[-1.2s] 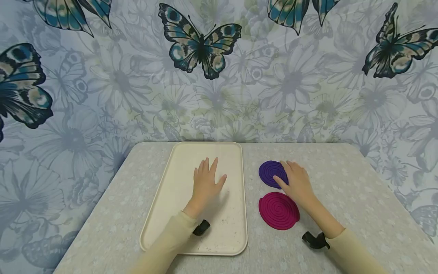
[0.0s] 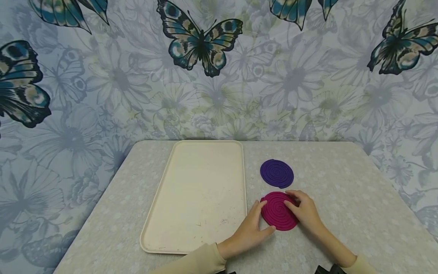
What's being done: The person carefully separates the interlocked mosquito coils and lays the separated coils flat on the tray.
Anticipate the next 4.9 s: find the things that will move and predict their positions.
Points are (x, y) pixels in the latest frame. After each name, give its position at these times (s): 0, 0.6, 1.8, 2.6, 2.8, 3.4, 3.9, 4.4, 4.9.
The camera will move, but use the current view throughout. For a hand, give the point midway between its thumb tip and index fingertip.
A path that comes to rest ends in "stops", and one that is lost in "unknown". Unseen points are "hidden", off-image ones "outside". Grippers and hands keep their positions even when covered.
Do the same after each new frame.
magenta mosquito coil: (279, 211) (281, 213) (249, 161) (248, 164) (248, 161) (247, 157) (245, 155) stops
magenta mosquito coil: (281, 211) (283, 213) (250, 161) (249, 164) (249, 161) (248, 157) (247, 155) stops
left hand: (265, 213) (265, 212) (227, 154) (237, 163) (236, 161) (229, 158) (234, 159) stops
right hand: (279, 196) (281, 196) (257, 150) (251, 156) (252, 156) (255, 150) (252, 150) (247, 153) (247, 153)

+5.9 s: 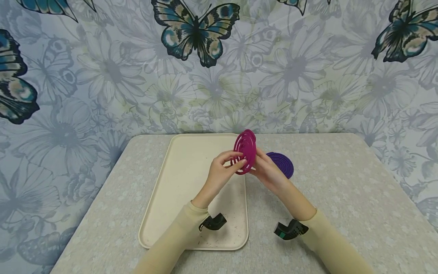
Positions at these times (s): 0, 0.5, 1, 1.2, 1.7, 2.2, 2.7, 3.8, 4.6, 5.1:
magenta mosquito coil: (242, 152) (240, 152) (237, 151) (238, 151) (239, 149) (236, 148) (230, 149) (227, 141) (207, 135) (197, 144)
magenta mosquito coil: (249, 151) (250, 150) (253, 147) (254, 147) (255, 146) (253, 144) (255, 145) (255, 141) (258, 143) (255, 144)
left hand: (238, 158) (231, 155) (220, 149) (219, 149) (221, 149) (217, 147) (211, 145) (208, 139) (186, 133) (179, 141)
right hand: (241, 147) (250, 149) (258, 144) (259, 144) (261, 142) (259, 142) (261, 141) (262, 140) stops

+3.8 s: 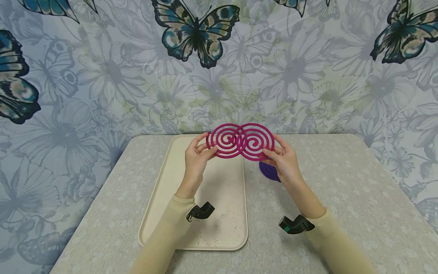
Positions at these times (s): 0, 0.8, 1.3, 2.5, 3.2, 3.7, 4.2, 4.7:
magenta mosquito coil: (227, 141) (207, 135) (197, 145) (192, 155) stops
magenta mosquito coil: (255, 142) (258, 143) (254, 144) (245, 150) (223, 152) stops
left hand: (208, 140) (186, 133) (179, 141) (170, 152) (170, 151) (174, 151) (187, 150) (220, 152)
right hand: (262, 141) (267, 139) (264, 140) (253, 146) (228, 148) (230, 148) (248, 147) (272, 151)

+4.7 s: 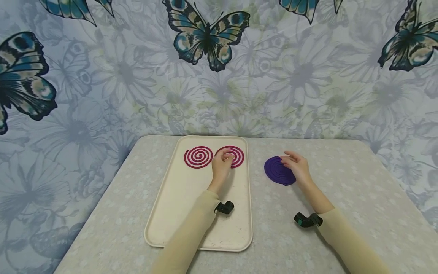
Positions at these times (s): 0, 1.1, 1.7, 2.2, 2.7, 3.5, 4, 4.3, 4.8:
purple mosquito coil: (280, 170) (281, 170) (279, 166) (272, 163) (260, 156) (255, 145) (254, 148) (256, 149) (257, 149)
purple mosquito coil: (281, 170) (283, 170) (281, 166) (274, 163) (262, 156) (258, 145) (261, 147) (263, 149) (264, 150)
left hand: (226, 153) (264, 167) (258, 165) (251, 162) (239, 154) (246, 153) (246, 154) stops
right hand: (278, 154) (289, 163) (285, 160) (278, 156) (266, 150) (257, 145) (253, 148) stops

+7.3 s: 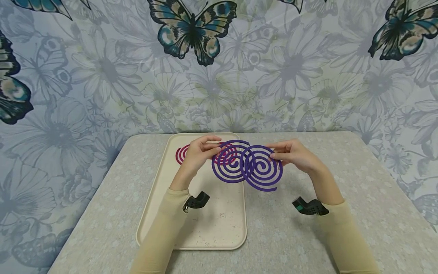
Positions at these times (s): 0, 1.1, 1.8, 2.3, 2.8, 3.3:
purple mosquito coil: (232, 161) (225, 143) (206, 159) (189, 183) (183, 188) (183, 189)
purple mosquito coil: (261, 167) (264, 144) (256, 151) (250, 157) (238, 167) (226, 181)
left hand: (215, 144) (201, 135) (187, 150) (172, 170) (165, 173) (161, 170)
right hand: (263, 150) (272, 136) (263, 141) (256, 146) (243, 155) (230, 169)

